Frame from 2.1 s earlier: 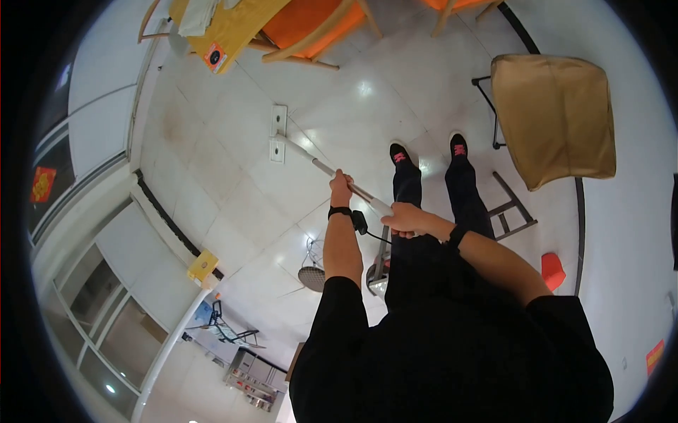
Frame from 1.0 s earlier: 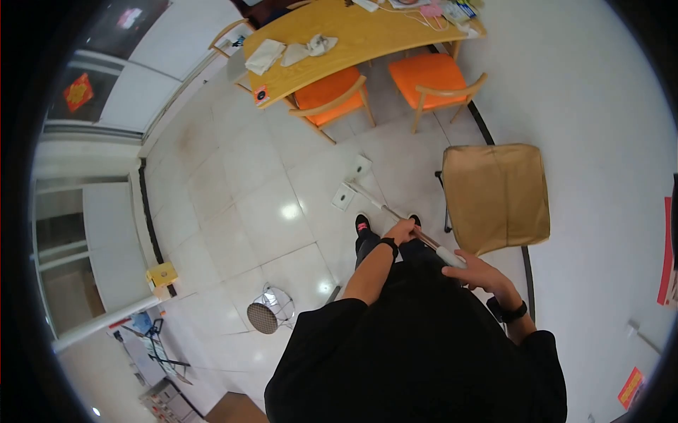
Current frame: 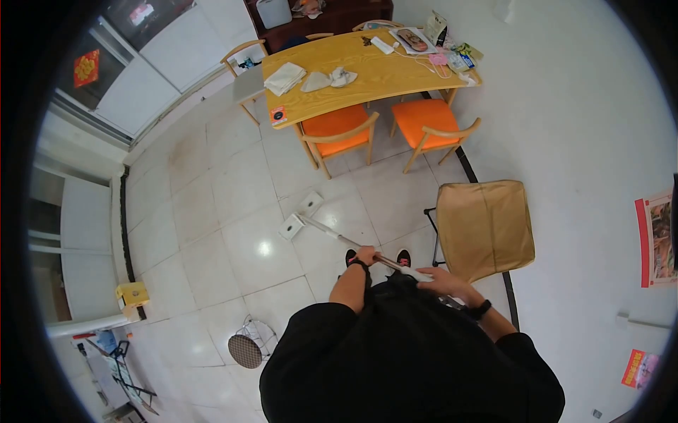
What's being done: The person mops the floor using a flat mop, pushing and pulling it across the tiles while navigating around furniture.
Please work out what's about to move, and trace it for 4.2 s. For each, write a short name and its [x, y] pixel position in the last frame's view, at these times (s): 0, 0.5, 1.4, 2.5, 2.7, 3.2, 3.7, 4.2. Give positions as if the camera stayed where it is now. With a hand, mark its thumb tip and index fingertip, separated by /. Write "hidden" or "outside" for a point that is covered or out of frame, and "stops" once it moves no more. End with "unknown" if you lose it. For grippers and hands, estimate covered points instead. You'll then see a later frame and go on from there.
white flat mop: [339, 237] [265, 261] [351, 242] [365, 213] [354, 206] [326, 198] [267, 181] [288, 189]
left hand: [380, 259]/[375, 256] [297, 266]/[293, 264] [379, 258]/[375, 254] [393, 230]/[394, 233] [387, 227]/[389, 230] [365, 220]/[364, 223] [287, 198]/[290, 202] [319, 204]/[322, 206]
right hand: [420, 286]/[416, 274] [321, 274]/[319, 264] [421, 270]/[417, 260] [445, 247]/[440, 237] [433, 236]/[430, 227] [400, 227]/[399, 220] [305, 204]/[307, 198] [346, 206]/[351, 214]

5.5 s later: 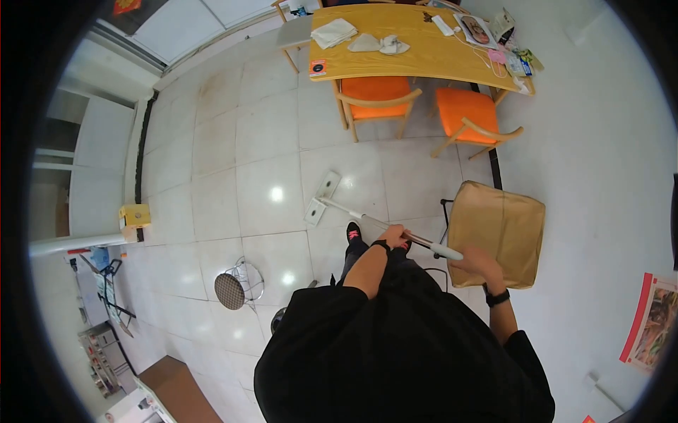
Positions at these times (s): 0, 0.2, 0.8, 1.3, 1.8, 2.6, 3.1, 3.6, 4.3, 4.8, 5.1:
white flat mop: [364, 218] [317, 219] [263, 225] [338, 219] [425, 220] [367, 190] [330, 163] [326, 167] [400, 222] [403, 228] [357, 201]
left hand: [406, 237]/[403, 235] [358, 232]/[356, 227] [298, 230]/[296, 231] [382, 231]/[375, 227] [456, 248]/[452, 243] [401, 230]/[397, 224] [360, 197]/[355, 190] [350, 199]/[347, 194] [428, 257]/[428, 252] [431, 249]/[431, 251] [387, 232]/[383, 227]
right hand: [453, 262]/[455, 256] [390, 249]/[395, 241] [315, 244]/[324, 237] [419, 250]/[424, 241] [503, 279]/[506, 274] [433, 255]/[439, 250] [378, 219]/[386, 215] [367, 222]/[370, 226] [465, 284]/[468, 292] [464, 294]/[468, 292] [421, 259]/[427, 256]

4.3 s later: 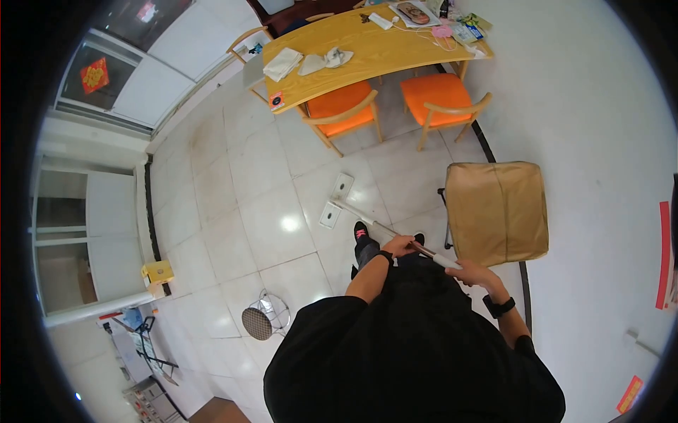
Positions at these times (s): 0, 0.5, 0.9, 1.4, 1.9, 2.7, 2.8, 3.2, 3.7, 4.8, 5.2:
white flat mop: [374, 223] [379, 228] [332, 213] [270, 199] [258, 201] [364, 209] [378, 214] [376, 214] [314, 209] [299, 216] [357, 218]
left hand: [416, 250]/[416, 245] [417, 242]/[418, 244] [371, 235]/[367, 231] [304, 215]/[299, 211] [285, 210]/[288, 212] [409, 229]/[408, 225] [418, 223]/[418, 226] [413, 227]/[413, 228] [352, 224]/[349, 221] [339, 227]/[336, 225] [393, 236]/[391, 230]
right hand: [447, 269]/[456, 276] [452, 280]/[459, 276] [399, 254]/[406, 250] [305, 226]/[315, 224] [285, 231]/[297, 231] [446, 246]/[454, 250] [460, 251]/[466, 255] [460, 253]/[463, 255] [377, 237]/[383, 233] [351, 240]/[360, 242] [422, 261]/[429, 264]

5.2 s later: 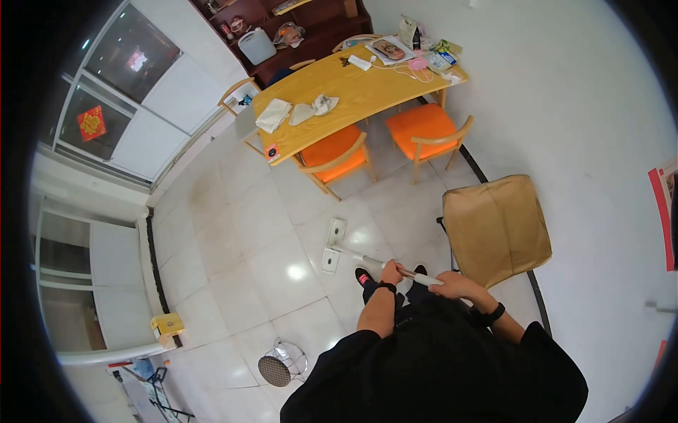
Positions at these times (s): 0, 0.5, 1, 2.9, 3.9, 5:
white flat mop: [364, 258] [357, 255] [286, 256] [366, 256] [287, 240] [359, 280]
left hand: [401, 270]/[398, 265] [394, 269]/[391, 267] [324, 264]/[321, 265] [411, 274]/[409, 273] [320, 258]/[321, 258] [403, 299]/[404, 299]
right hand: [432, 288]/[438, 290] [425, 283]/[431, 287] [333, 279]/[340, 281] [434, 299]/[440, 300] [315, 277]/[321, 286] [423, 335]/[431, 341]

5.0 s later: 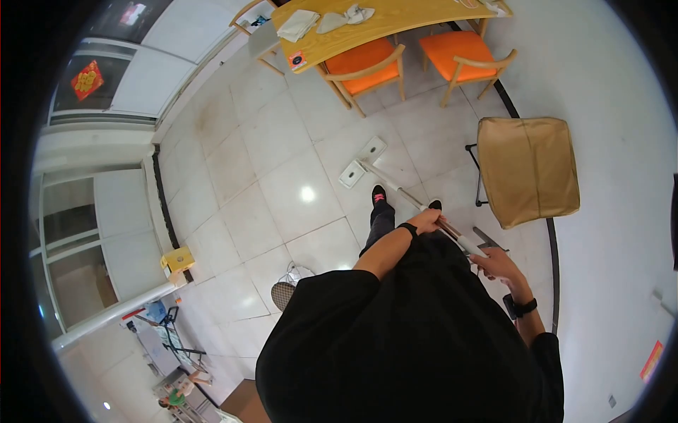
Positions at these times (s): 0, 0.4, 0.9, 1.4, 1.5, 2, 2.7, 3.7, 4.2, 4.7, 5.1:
white flat mop: [400, 191] [336, 173] [286, 179] [315, 176] [340, 177] [412, 190] [339, 163] [348, 179] [421, 220] [429, 210] [394, 155]
left hand: [441, 218]/[442, 218] [377, 190]/[377, 190] [325, 192]/[323, 190] [358, 193]/[358, 189] [384, 197]/[385, 194] [455, 212]/[458, 212] [384, 180]/[380, 179] [390, 206]/[392, 206] [436, 259]/[438, 260] [429, 247]/[429, 248] [405, 190]/[406, 191]
right hand: [474, 257]/[479, 265] [398, 214]/[407, 220] [326, 201]/[338, 206] [370, 206]/[382, 213] [407, 217]/[414, 224] [492, 255]/[496, 261] [398, 202]/[409, 208] [395, 250]/[404, 258] [443, 318]/[443, 324] [430, 303]/[426, 310] [396, 239]/[399, 244]

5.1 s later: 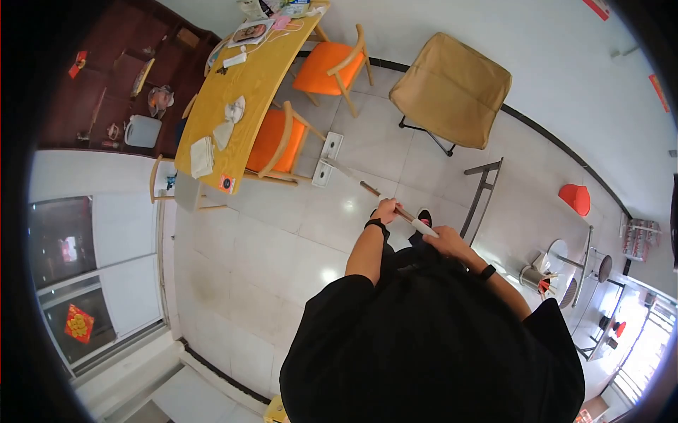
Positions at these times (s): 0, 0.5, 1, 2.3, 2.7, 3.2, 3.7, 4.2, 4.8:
white flat mop: [367, 186] [356, 197] [389, 249] [362, 196] [350, 171] [348, 171] [377, 217] [404, 260] [389, 224]
left hand: [397, 200]/[398, 201] [393, 218]/[394, 220] [417, 277]/[418, 279] [382, 227]/[382, 229] [370, 200]/[371, 203] [373, 201]/[374, 204] [402, 250]/[403, 251] [425, 294]/[426, 293] [410, 266]/[410, 266]
right hand: [430, 240]/[435, 240] [413, 262]/[416, 270] [430, 331]/[427, 339] [378, 280]/[383, 286] [366, 244]/[372, 253] [364, 241]/[372, 254] [404, 297]/[409, 308] [434, 347]/[435, 354] [419, 308]/[420, 319]

